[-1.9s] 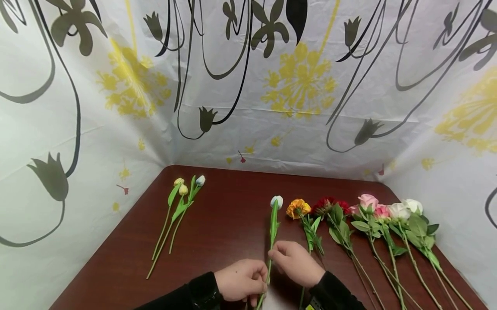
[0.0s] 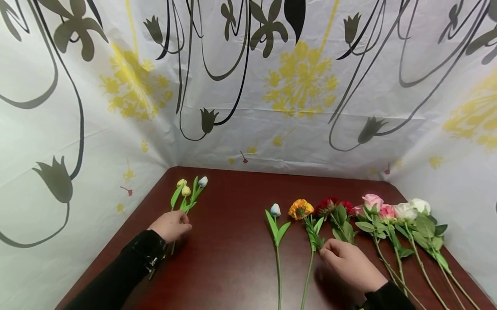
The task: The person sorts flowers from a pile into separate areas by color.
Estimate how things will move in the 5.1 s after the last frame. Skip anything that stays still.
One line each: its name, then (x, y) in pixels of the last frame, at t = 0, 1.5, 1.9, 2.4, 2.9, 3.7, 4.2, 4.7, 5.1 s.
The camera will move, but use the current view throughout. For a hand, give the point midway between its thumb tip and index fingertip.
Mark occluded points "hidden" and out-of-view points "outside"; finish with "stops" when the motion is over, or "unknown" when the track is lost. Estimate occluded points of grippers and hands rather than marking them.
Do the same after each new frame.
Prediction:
pale blue tulip: (187, 210) (196, 212) (222, 216) (263, 234) (278, 245) (278, 247) (275, 248) (267, 256) (264, 255)
left hand: (190, 230) (183, 234) (208, 242) (245, 269) (263, 286) (244, 269) (239, 265) (238, 266) (232, 261)
right hand: (325, 256) (317, 264) (302, 264) (274, 256) (276, 257) (287, 262) (284, 265) stops

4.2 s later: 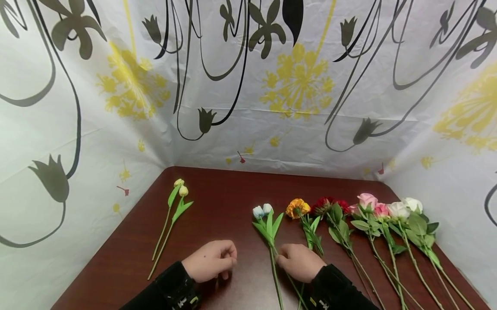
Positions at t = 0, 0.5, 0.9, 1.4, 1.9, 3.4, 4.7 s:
pale blue tulip: (273, 246) (266, 254) stops
yellow tulip with two leaves: (171, 228) (171, 228) (171, 228) (171, 228) (172, 230) (223, 245) (226, 255)
left hand: (238, 263) (237, 264) (231, 260) (183, 235) (166, 240) (228, 261) (203, 243)
right hand: (282, 263) (280, 265) (283, 265) (319, 260) (336, 261) (230, 276) (257, 275)

